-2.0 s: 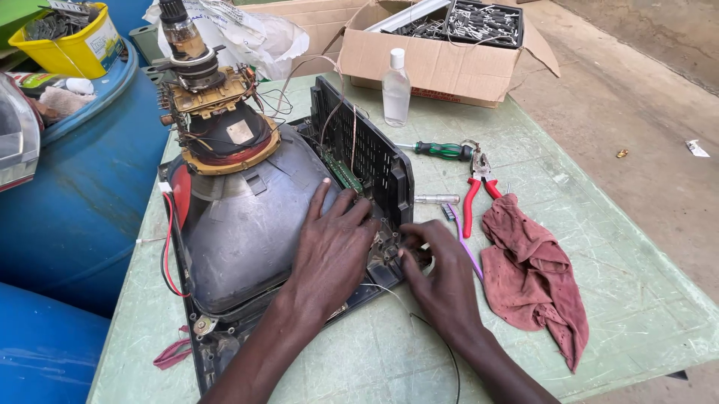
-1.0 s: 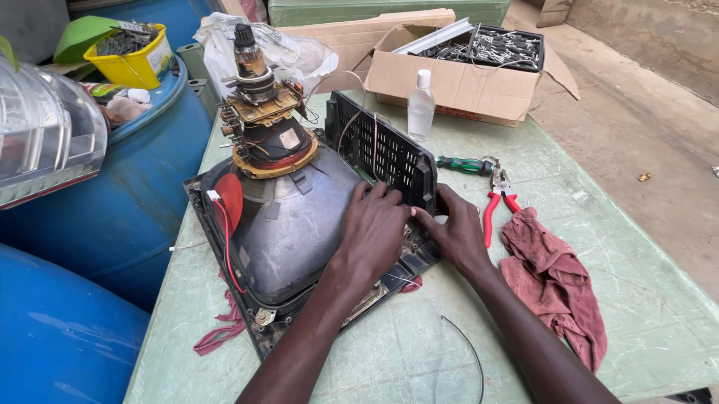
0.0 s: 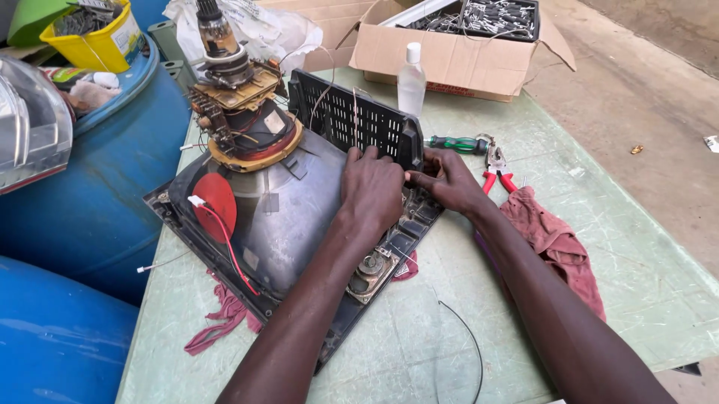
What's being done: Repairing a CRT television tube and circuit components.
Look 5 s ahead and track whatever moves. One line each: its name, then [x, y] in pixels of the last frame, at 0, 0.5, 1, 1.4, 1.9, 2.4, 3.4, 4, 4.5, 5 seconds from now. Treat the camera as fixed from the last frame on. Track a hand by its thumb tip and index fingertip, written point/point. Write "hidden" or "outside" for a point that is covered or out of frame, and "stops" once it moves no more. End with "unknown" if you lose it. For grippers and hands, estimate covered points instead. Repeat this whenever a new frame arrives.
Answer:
silver braided grounding wire: [402, 254] [401, 256] [407, 266] [394, 286] [352, 262] [340, 240] [326, 238] [231, 206] [210, 192] [238, 185]
thin black lead wire: [477, 350] [477, 350] outside [426, 341] hidden hidden hidden [185, 391] [176, 368] [180, 345]
left hand: [387, 195]/[387, 191] [388, 208]/[389, 201] [387, 204]/[389, 201] [390, 202]/[391, 198] [393, 197]/[392, 204] [385, 191]/[402, 196] [384, 166]/[409, 148] [132, 250]/[171, 223] [99, 180]/[132, 174] [94, 181]/[128, 178]
right hand: [405, 178]/[404, 165] [456, 219]/[454, 191] [433, 388]/[438, 378] outside/[388, 401] [307, 379]/[275, 365] [262, 376]/[238, 346] [269, 326]/[233, 328] [189, 216]/[182, 212] [187, 202]/[170, 187] [419, 178]/[410, 168]

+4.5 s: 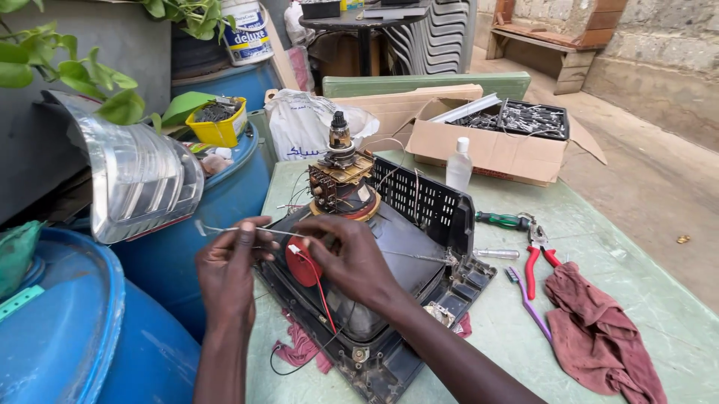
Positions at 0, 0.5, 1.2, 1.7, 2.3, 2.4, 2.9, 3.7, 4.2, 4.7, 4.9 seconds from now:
CRT television tube in black plastic frame: [376, 252] [376, 252] [376, 252] [376, 252] [376, 252] [376, 252] [376, 252] [376, 252] [363, 259] [366, 258] [372, 257]
silver braided grounding wire: [320, 238] [329, 236] [326, 235] [333, 234] [346, 238] [347, 237] [350, 236] [349, 236] [352, 235] [359, 241] [363, 244]
thin black lead wire: [294, 369] [282, 353] [305, 349] [286, 334] [305, 334] [309, 334] [321, 330] [313, 334] [304, 341] [340, 344] [358, 337]
left hand: [253, 223]/[267, 221] [237, 225]/[254, 224] [237, 224]/[252, 225] [252, 225]/[265, 225] [275, 229]/[280, 221] [275, 230]/[281, 222] [277, 232]/[284, 224] [276, 232]/[282, 221] [273, 232]/[279, 220] [279, 263]/[277, 250] [297, 280]/[283, 259]
right hand: [307, 244]/[296, 232] [472, 242]/[464, 233] [458, 258]/[452, 254] [451, 261]/[445, 254] [449, 270]/[448, 256] [449, 268]/[449, 256] [457, 258]/[444, 245] [454, 266]/[446, 253] [456, 266]/[451, 257] [456, 244]/[450, 237] [452, 232]/[446, 226]

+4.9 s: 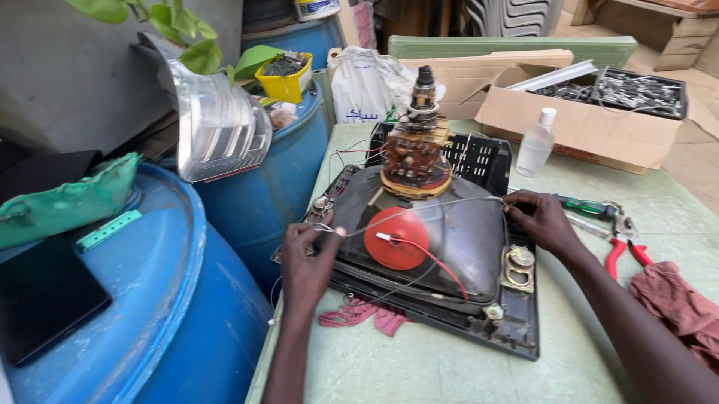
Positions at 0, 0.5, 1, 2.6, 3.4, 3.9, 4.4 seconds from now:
CRT television tube in black plastic frame: [418, 222] [430, 231] [439, 245] [471, 257] [424, 253] stops
silver braided grounding wire: [410, 210] [424, 212] [438, 226] [559, 249] [489, 243] [467, 253] [481, 263]
thin black lead wire: [402, 287] [470, 312] [498, 326] [552, 326] [513, 303] stops
left hand: [342, 235]/[330, 213] [325, 320]/[304, 263] [326, 379]/[334, 315] [422, 393]/[426, 393] [450, 324]/[489, 294] [433, 321]/[443, 305] [465, 340]/[476, 326]
right hand: [506, 210]/[501, 202] [499, 200]/[490, 194] [491, 195]/[483, 188] [515, 191]/[508, 189] [486, 196]/[470, 190] stops

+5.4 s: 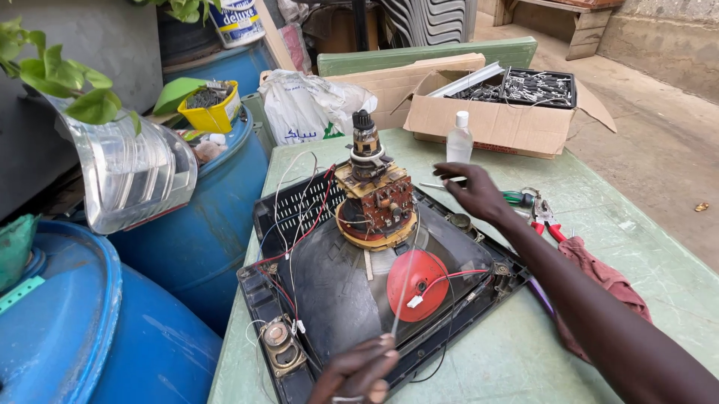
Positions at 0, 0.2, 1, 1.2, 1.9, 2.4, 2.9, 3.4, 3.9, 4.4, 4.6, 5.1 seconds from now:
silver braided grounding wire: [404, 286] [392, 294] [382, 295] [385, 292] [392, 299] [388, 304] [382, 314] [381, 317] [383, 319] stops
left hand: [387, 381]/[391, 357] [359, 381]/[366, 358] [341, 377]/[341, 350] [344, 385]/[331, 351] outside/[330, 401] outside outside outside outside outside/[313, 403] [312, 403]/[310, 402] outside
right hand: [444, 186]/[434, 170] [457, 210]/[448, 188] [343, 382]/[339, 356] [347, 385]/[350, 374] [378, 393]/[361, 393] outside/[347, 393] outside/[341, 403] outside/[346, 399] outside/[348, 392] outside/[344, 396] stops

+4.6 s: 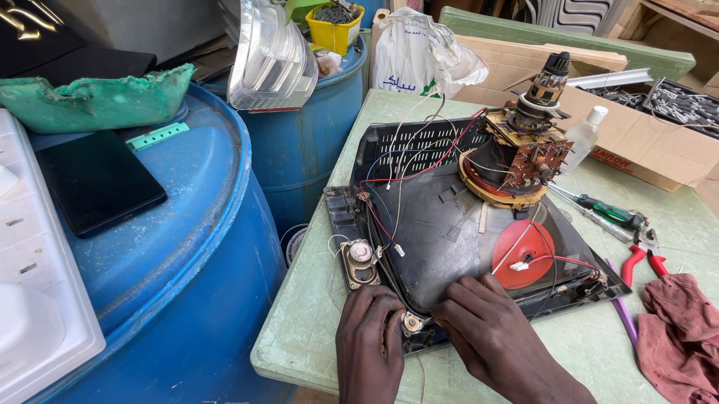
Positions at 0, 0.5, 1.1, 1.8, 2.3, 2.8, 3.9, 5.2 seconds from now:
left hand: [397, 315]/[396, 313] [392, 333]/[394, 325] [394, 328]/[398, 318] [394, 328]/[402, 321] [397, 334]/[402, 315] [395, 334]/[405, 315] [410, 339]/[408, 314] [394, 326]/[398, 314]
right hand: [445, 330]/[442, 318] [443, 333]/[440, 320] [440, 334]/[438, 320] [441, 335]/[432, 317] [438, 332]/[430, 308] [441, 349]/[422, 322] [434, 352]/[428, 328] [421, 323]/[427, 300]

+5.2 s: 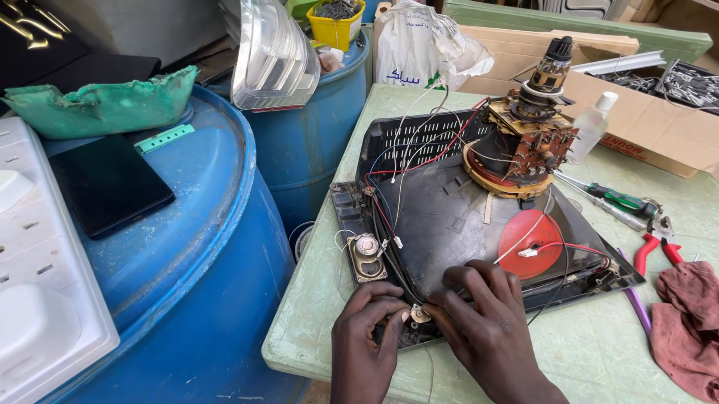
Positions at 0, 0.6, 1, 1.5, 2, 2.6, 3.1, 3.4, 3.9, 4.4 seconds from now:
CRT television tube in black plastic frame: [474, 215] [474, 215] [474, 215] [474, 215] [474, 215] [474, 215] [474, 215] [474, 215] [490, 223] [498, 227]
silver braided grounding wire: [503, 256] [500, 259] [498, 259] [496, 257] [514, 236] stops
thin black lead wire: [564, 278] [564, 278] [564, 278] [564, 278] [564, 278] [564, 278] [564, 278] [569, 287] [570, 303] [584, 310]
left hand: [404, 318]/[407, 307] [404, 311]/[407, 304] [404, 313]/[409, 306] [421, 320]/[416, 304] [470, 288]/[457, 245] [455, 280]/[443, 240] [451, 295]/[437, 248] [445, 329]/[419, 278] [422, 319]/[413, 268] [418, 335]/[408, 286]
right hand: [430, 315]/[435, 292] [424, 319]/[426, 298] [420, 317]/[423, 298] [519, 317]/[517, 301] [531, 344]/[531, 327] [538, 332]/[539, 313] [534, 333]/[532, 315] [523, 330]/[523, 323] [520, 331]/[516, 337] [537, 331]/[522, 337]

